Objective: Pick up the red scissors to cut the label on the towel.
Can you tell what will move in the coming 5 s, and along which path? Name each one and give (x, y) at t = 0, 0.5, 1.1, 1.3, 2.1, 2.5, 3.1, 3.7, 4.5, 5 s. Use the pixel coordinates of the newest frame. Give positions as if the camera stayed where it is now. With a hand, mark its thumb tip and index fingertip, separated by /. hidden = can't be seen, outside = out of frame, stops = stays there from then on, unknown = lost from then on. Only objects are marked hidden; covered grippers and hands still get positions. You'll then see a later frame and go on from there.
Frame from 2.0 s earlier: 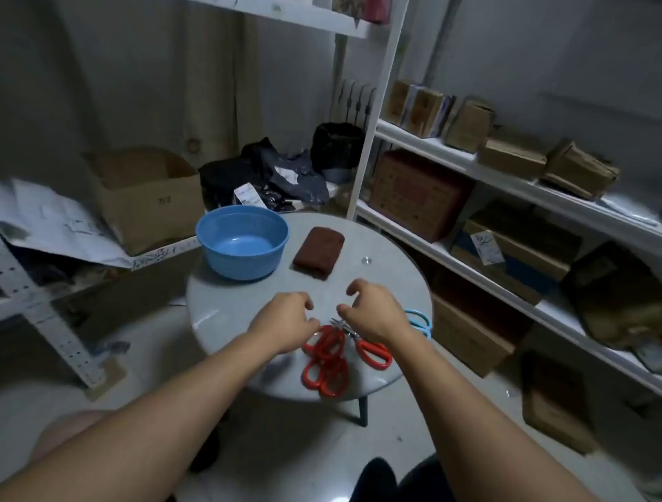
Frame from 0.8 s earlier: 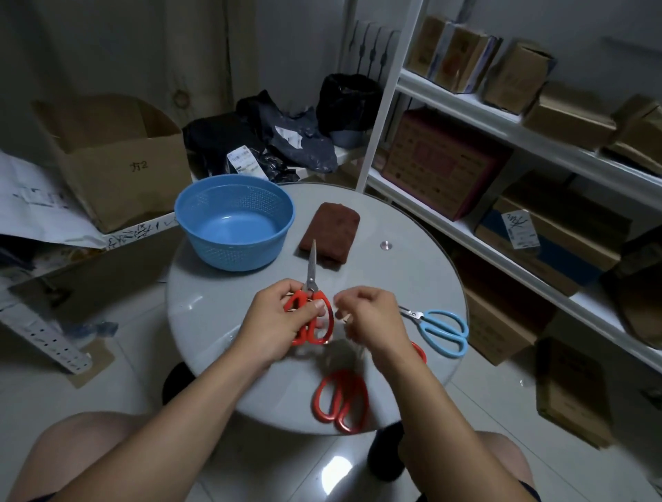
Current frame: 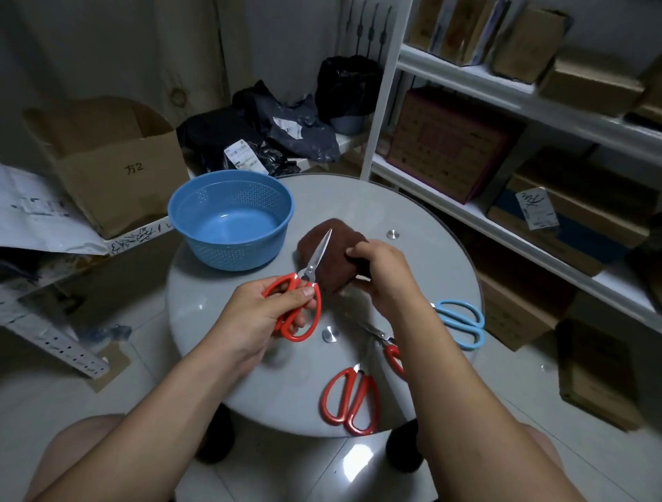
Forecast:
brown towel: (333, 257) (336, 316) (318, 341) (352, 315) (320, 361) (347, 350) (353, 386) (351, 437) (358, 388) (421, 364)
red-handled scissors: (301, 290) (329, 353) (308, 428) (325, 447) (303, 440) (298, 405) (310, 435) (317, 452) (320, 424) (355, 418)
left hand: (312, 291)/(314, 291) (341, 353)/(333, 354) (339, 407)/(332, 409) (335, 422)/(330, 429) (328, 412)/(315, 417) (314, 394)/(321, 399) (331, 429)/(306, 455) (331, 461)/(281, 470) (322, 442)/(310, 424) (390, 492)/(365, 425)
right hand: (347, 256)/(349, 251) (372, 341)/(339, 304) (344, 350)/(334, 323) (381, 316)/(375, 315) (339, 339)/(329, 326) (372, 343)/(340, 314) (372, 377)/(339, 334) (327, 418)/(312, 386) (334, 419)/(362, 350) (378, 371)/(392, 351)

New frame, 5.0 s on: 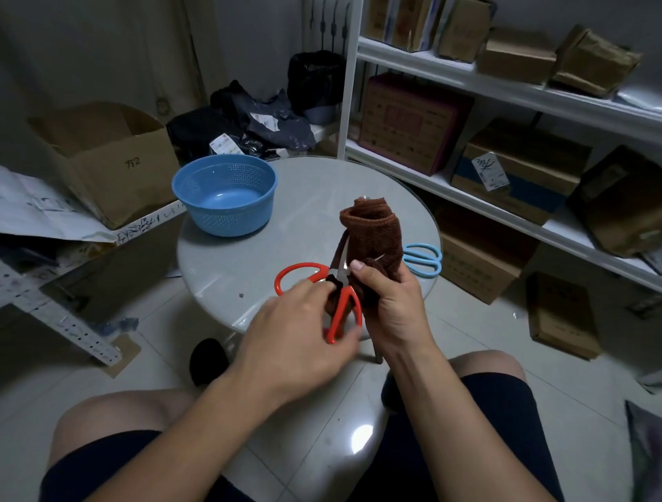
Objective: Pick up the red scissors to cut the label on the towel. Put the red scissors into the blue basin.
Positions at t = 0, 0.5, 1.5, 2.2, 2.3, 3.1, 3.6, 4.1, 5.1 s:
brown towel: (370, 243) (365, 264) (329, 303) (370, 315) (359, 296) (266, 292) (266, 292) (266, 292) (271, 281)
red-handled scissors: (331, 285) (344, 307) (296, 302) (281, 300) (272, 296) (250, 261) (264, 252) (235, 171) (247, 201)
left hand: (358, 327)/(341, 298) (344, 284)/(308, 304) (302, 304)/(286, 312) (286, 307)/(261, 304) (273, 300)/(247, 300) (237, 245)/(233, 276) (246, 238)/(263, 246) (214, 181)/(220, 183) (268, 291)/(248, 285)
right hand: (349, 269)/(357, 254) (346, 287)/(347, 271) (326, 301)/(330, 269) (359, 300)/(372, 298) (358, 283)/(368, 284) (288, 270)/(275, 273) (281, 266)/(275, 263) (278, 218)/(276, 213) (268, 286)/(288, 302)

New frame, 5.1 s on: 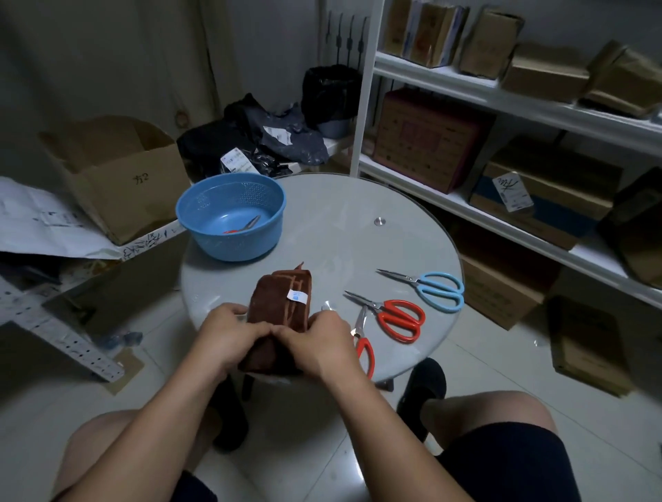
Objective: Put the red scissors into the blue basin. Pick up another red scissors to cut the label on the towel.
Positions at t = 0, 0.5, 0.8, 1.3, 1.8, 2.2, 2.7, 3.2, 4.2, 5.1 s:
brown towel: (277, 316) (372, 312) (442, 323) (425, 346) (392, 351) (395, 368) (356, 355) (435, 311) (376, 343) (438, 332)
red-handled scissors: (361, 347) (361, 347) (361, 348) (347, 347) (335, 357) (335, 371) (337, 408) (325, 399) (348, 349) (355, 381)
left hand: (273, 327)/(253, 317) (360, 324)/(357, 304) (380, 356)/(330, 323) (359, 347)/(339, 343) (350, 358)/(330, 369) (360, 374)/(326, 396) (340, 391)/(318, 396) (345, 400)/(320, 422) (337, 369)/(349, 348) (347, 326)/(324, 370)
right hand: (274, 323)/(295, 339) (367, 310)/(360, 298) (434, 321)/(437, 306) (422, 339)/(427, 323) (392, 343)/(387, 320) (444, 362)/(379, 329) (359, 370)/(345, 348) (430, 320)/(413, 307) (370, 335)/(358, 326) (428, 319)/(416, 301)

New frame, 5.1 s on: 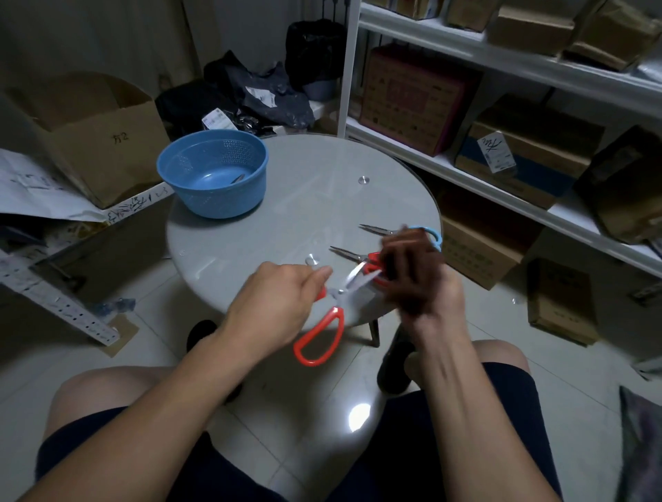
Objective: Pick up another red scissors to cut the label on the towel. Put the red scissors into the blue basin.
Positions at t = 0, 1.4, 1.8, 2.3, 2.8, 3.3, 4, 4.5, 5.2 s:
brown towel: (410, 269) (355, 276) (287, 272) (287, 268) (287, 268) (287, 268) (287, 268) (314, 270) (309, 277)
red-handled scissors: (331, 308) (268, 291) (253, 268) (253, 244) (236, 203) (227, 162) (214, 180) stops
left hand: (324, 262)/(303, 302) (257, 253)/(246, 289) (236, 255)/(240, 279) (225, 235)/(250, 246) (224, 200)/(244, 196) (208, 207)/(213, 192) (219, 208)/(215, 180) (288, 272)/(290, 257) (298, 296)/(297, 291)
right hand: (401, 258)/(391, 242) (340, 261)/(341, 256) (289, 265)/(294, 263) (278, 260)/(275, 263) (264, 218)/(257, 223) (239, 155)/(251, 158) (245, 158)/(240, 162) (321, 251)/(356, 267) (326, 311)/(328, 280)

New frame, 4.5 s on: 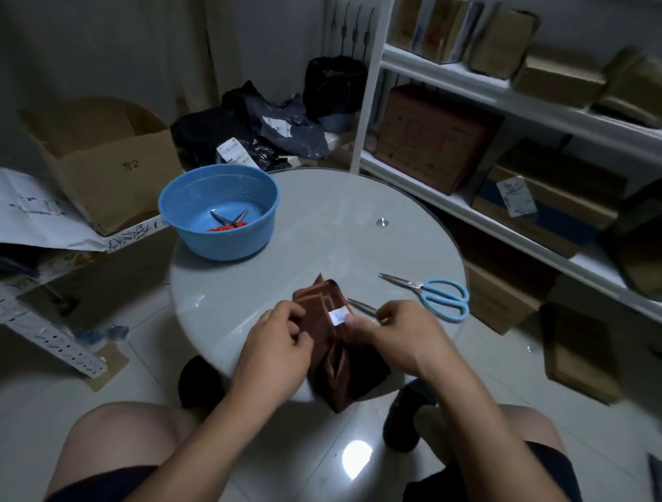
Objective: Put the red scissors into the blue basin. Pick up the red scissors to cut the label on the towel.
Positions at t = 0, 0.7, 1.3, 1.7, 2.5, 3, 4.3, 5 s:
brown towel: (336, 342) (330, 348) (321, 366) (328, 395) (327, 362) (523, 408) (453, 380) (399, 426)
red-handled scissors: (364, 308) (364, 308) (364, 308) (364, 308) (364, 308) (364, 308) (350, 350) (341, 385)
left hand: (303, 334)/(306, 316) (314, 367)/(314, 363) (272, 345)/(278, 350) (306, 372)/(299, 353) (277, 358)/(293, 335) (361, 321)/(371, 321) (408, 388)/(378, 362) (385, 429)/(332, 432)
right hand: (343, 315)/(380, 333) (347, 389)/(349, 349) (340, 419)/(364, 373) (323, 371)/(326, 341) (313, 405)/(328, 387) (535, 349)/(516, 326) (478, 345)/(447, 309) (365, 390)/(346, 371)

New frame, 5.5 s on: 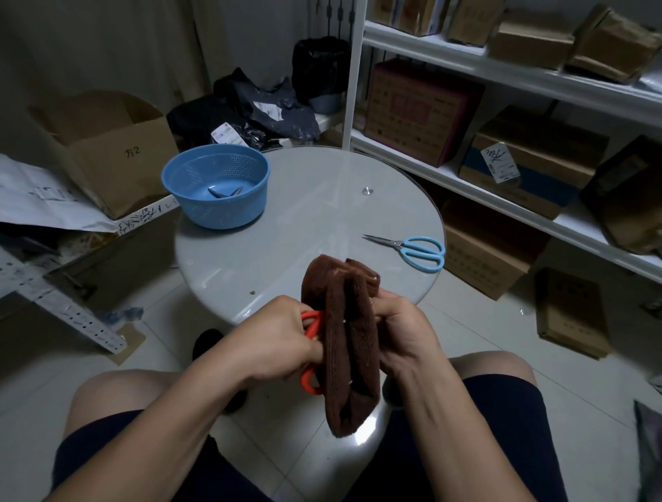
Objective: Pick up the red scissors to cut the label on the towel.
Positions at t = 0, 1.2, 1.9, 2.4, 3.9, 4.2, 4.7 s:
brown towel: (346, 336) (345, 317) (364, 299) (372, 311) (320, 279) (336, 268) (336, 268)
red-handled scissors: (312, 342) (304, 293) (337, 316) (333, 343) (259, 268) (280, 269) (293, 260)
left hand: (328, 354)/(314, 349) (294, 324)/(304, 317) (329, 302)/(327, 327) (323, 331)/(306, 353) (255, 265)/(272, 274) (265, 255)/(286, 276) (261, 236)/(287, 248)
right hand: (343, 308)/(333, 291) (349, 298)/(352, 286) (347, 282)/(333, 298) (377, 286)/(371, 281) (366, 265)/(375, 258) (375, 249)/(371, 236) (307, 262)/(295, 264)

